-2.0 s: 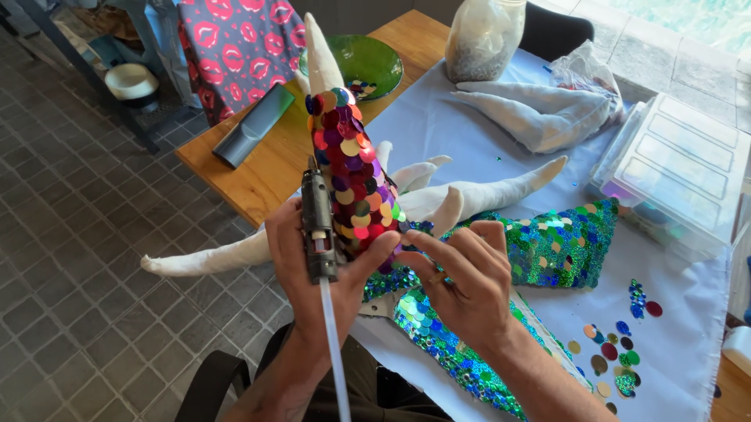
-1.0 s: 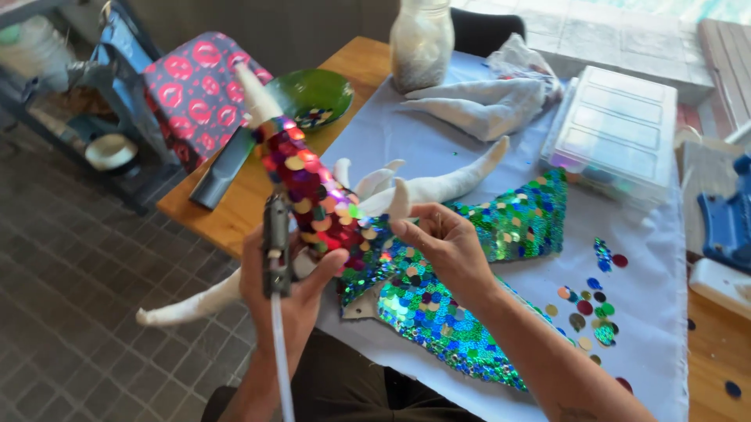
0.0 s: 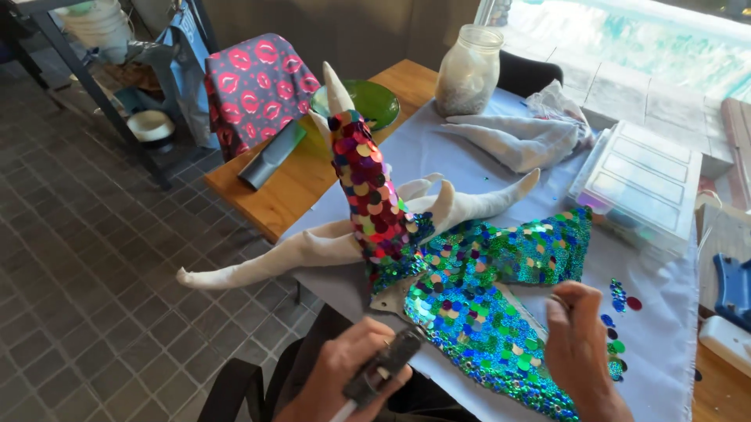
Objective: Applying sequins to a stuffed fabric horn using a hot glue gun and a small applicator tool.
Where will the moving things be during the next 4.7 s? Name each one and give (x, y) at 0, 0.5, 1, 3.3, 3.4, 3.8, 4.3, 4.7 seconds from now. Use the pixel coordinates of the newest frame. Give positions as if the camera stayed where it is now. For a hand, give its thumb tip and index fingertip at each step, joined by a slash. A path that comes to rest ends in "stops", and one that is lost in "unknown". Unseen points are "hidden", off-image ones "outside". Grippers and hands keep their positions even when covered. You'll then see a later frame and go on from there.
black hot glue gun: (384, 367) (379, 362) (372, 358) hidden (404, 319) (415, 296) (393, 273) (407, 270)
thin white-tipped applicator stick: (556, 300) (593, 314) (598, 309) (652, 323) (653, 322) (665, 324) (658, 326) (666, 332)
left hand: (408, 368)/(393, 359) (402, 365)/(387, 358) (395, 361)/(384, 349) unknown
right hand: (555, 301)/(557, 298) (580, 311)/(587, 300) (596, 307)/(604, 305) (664, 314)/(652, 320) (668, 315)/(656, 324) (679, 315)/(667, 325) (671, 315)/(659, 325) (677, 327)/(663, 337)

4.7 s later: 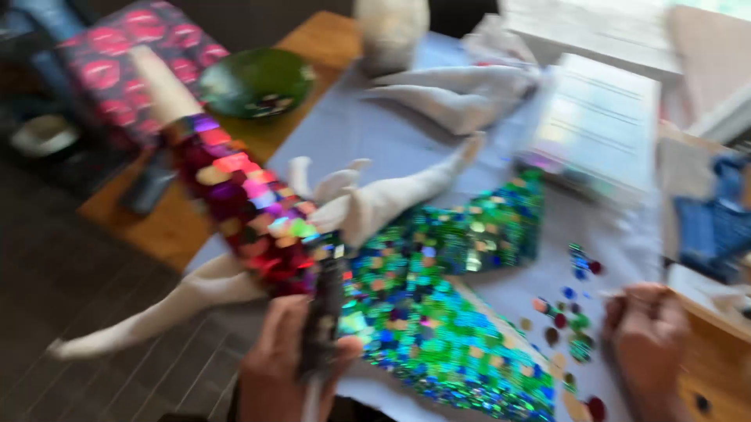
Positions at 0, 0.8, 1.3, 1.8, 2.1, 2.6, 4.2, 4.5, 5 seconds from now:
black hot glue gun: (323, 311) (338, 309) (338, 312) (334, 334) (334, 334) (329, 330) (385, 412) (383, 410) (358, 397)
thin white-tipped applicator stick: (628, 294) (626, 290) (636, 292) (441, 266) (391, 254) (388, 253) (617, 251) (595, 243) (600, 239)
left hand: (358, 345)/(317, 307) (375, 326)/(320, 330) (373, 331)/(322, 326) (369, 358)/(319, 326) (371, 356)/(321, 334) (364, 350)/(316, 331) (358, 412)/(370, 421) outside/(377, 413) (338, 395)/(359, 388)
right hand: (638, 287)/(625, 300) (643, 279)/(630, 292) (658, 279)/(636, 293) (446, 272)/(437, 256) (393, 262)/(386, 247) (389, 261)/(381, 246) (627, 248)/(620, 253) (603, 239)/(597, 242) (613, 234)/(607, 239)

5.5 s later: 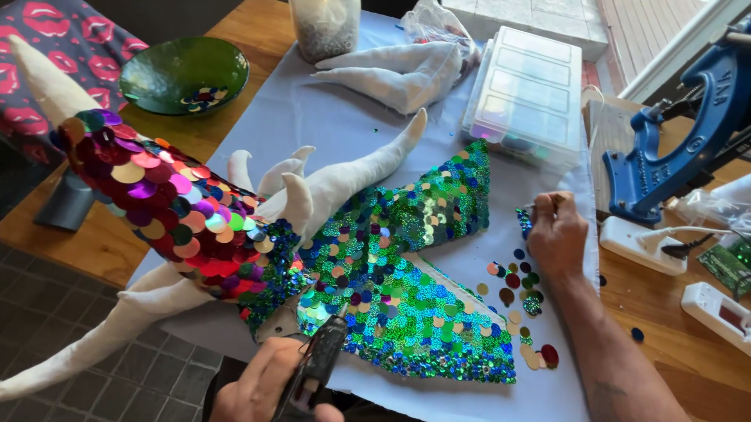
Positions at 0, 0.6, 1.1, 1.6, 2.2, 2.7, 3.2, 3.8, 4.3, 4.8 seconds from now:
black hot glue gun: (312, 370) (399, 362) (372, 356) (288, 339) (301, 298) (300, 296) (300, 296) (294, 310) (296, 313) (300, 320)
thin white-tipped applicator stick: (534, 206) (537, 204) (553, 206) (431, 244) (368, 230) (357, 229) (355, 229) (344, 233) (343, 234) (352, 233)
left hand: (339, 389)/(321, 363) (429, 390)/(397, 354) (405, 382)/(375, 343) (323, 365)/(271, 333) (344, 313)/(280, 322) (343, 311)/(279, 322) (339, 309)/(278, 324) (338, 322)/(276, 327) (339, 331)/(277, 329) (340, 339)/(284, 328)
right hand: (542, 196)/(541, 205) (536, 196)/(537, 205) (561, 199)/(555, 208) (462, 245)/(449, 245) (373, 234)/(361, 227) (362, 234)/(351, 229) (357, 234)/(346, 228) (347, 237)/(337, 231) (347, 239)/(336, 233) (362, 235)/(351, 230)

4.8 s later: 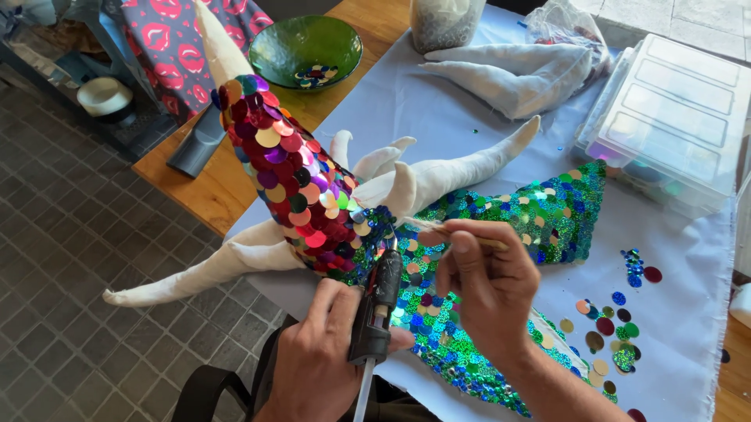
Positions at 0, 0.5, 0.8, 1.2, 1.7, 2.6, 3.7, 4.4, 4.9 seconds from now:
black hot glue gun: (375, 307) (425, 370) outside (410, 386) (395, 374) (383, 323) (380, 288) (374, 301) (371, 304)
thin white-tipped applicator stick: (453, 234) (568, 251) (628, 260) (682, 268) (666, 255) (509, 242) (464, 227) (449, 232) (446, 236)
left hand: (412, 337)/(359, 311) (451, 387)/(427, 349) outside (391, 397)/(406, 386) (379, 372)/(398, 365) (416, 356)/(369, 318) (418, 314)/(354, 310) (410, 325)/(353, 316) (408, 331)/(355, 311)
right hand: (464, 239)/(451, 231) (509, 291)/(504, 308) outside (700, 262)/(687, 269) (674, 250)/(661, 258) (547, 250)/(521, 246) (474, 229)/(456, 229) (457, 235)/(443, 234) (451, 241)/(437, 236)

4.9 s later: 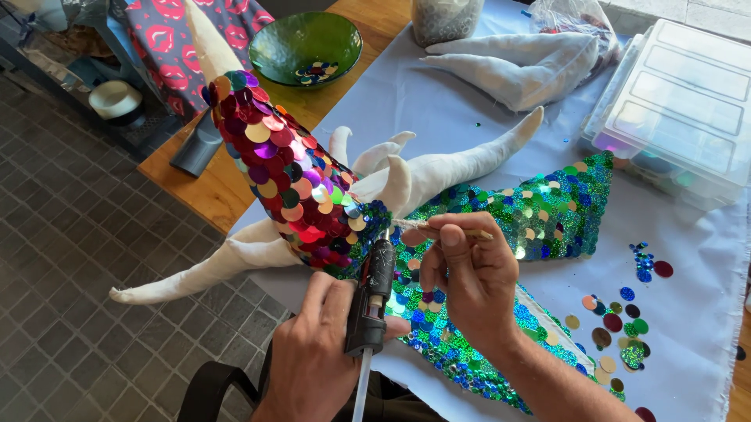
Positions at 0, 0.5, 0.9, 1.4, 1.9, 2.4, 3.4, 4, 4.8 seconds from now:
black hot glue gun: (370, 298) (372, 310) (392, 368) (431, 410) (451, 397) (455, 377) (361, 286) (374, 276) (372, 275)
thin white-tipped applicator stick: (444, 229) (448, 232) (543, 284) (746, 261) (668, 261) (667, 260) (544, 217) (481, 216) (461, 218)
left hand: (407, 325)/(354, 305) (408, 345)/(357, 315) (419, 387)/(385, 356) (410, 414)/outside (445, 404)/(441, 395) (468, 405)/(451, 373) (391, 326)/(355, 296) (414, 312)/(353, 291) (411, 310)/(347, 293)
right hand: (448, 233)/(434, 229) (456, 237)/(440, 234) (565, 261)/(538, 277) outside/(747, 274) (680, 254)/(670, 262) (683, 252)/(671, 260) (566, 216)/(543, 217) (490, 215)/(472, 215) (466, 219)/(449, 216)

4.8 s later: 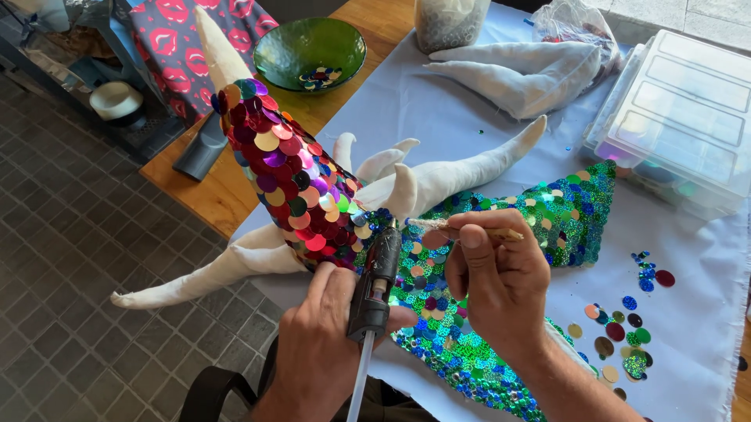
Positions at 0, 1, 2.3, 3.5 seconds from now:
black hot glue gun: (374, 284) (365, 296) (357, 309) (412, 398)
thin white-tipped applicator stick: (466, 229) (446, 231) (430, 232) (461, 223)
left hand: (414, 320)/(349, 301) (405, 336)/(351, 299) (398, 352)/(342, 311) (411, 415)/(403, 387)
right hand: (470, 230)/(454, 226) (445, 234)/(433, 228) (431, 236)/(419, 226) (482, 214)/(471, 225)

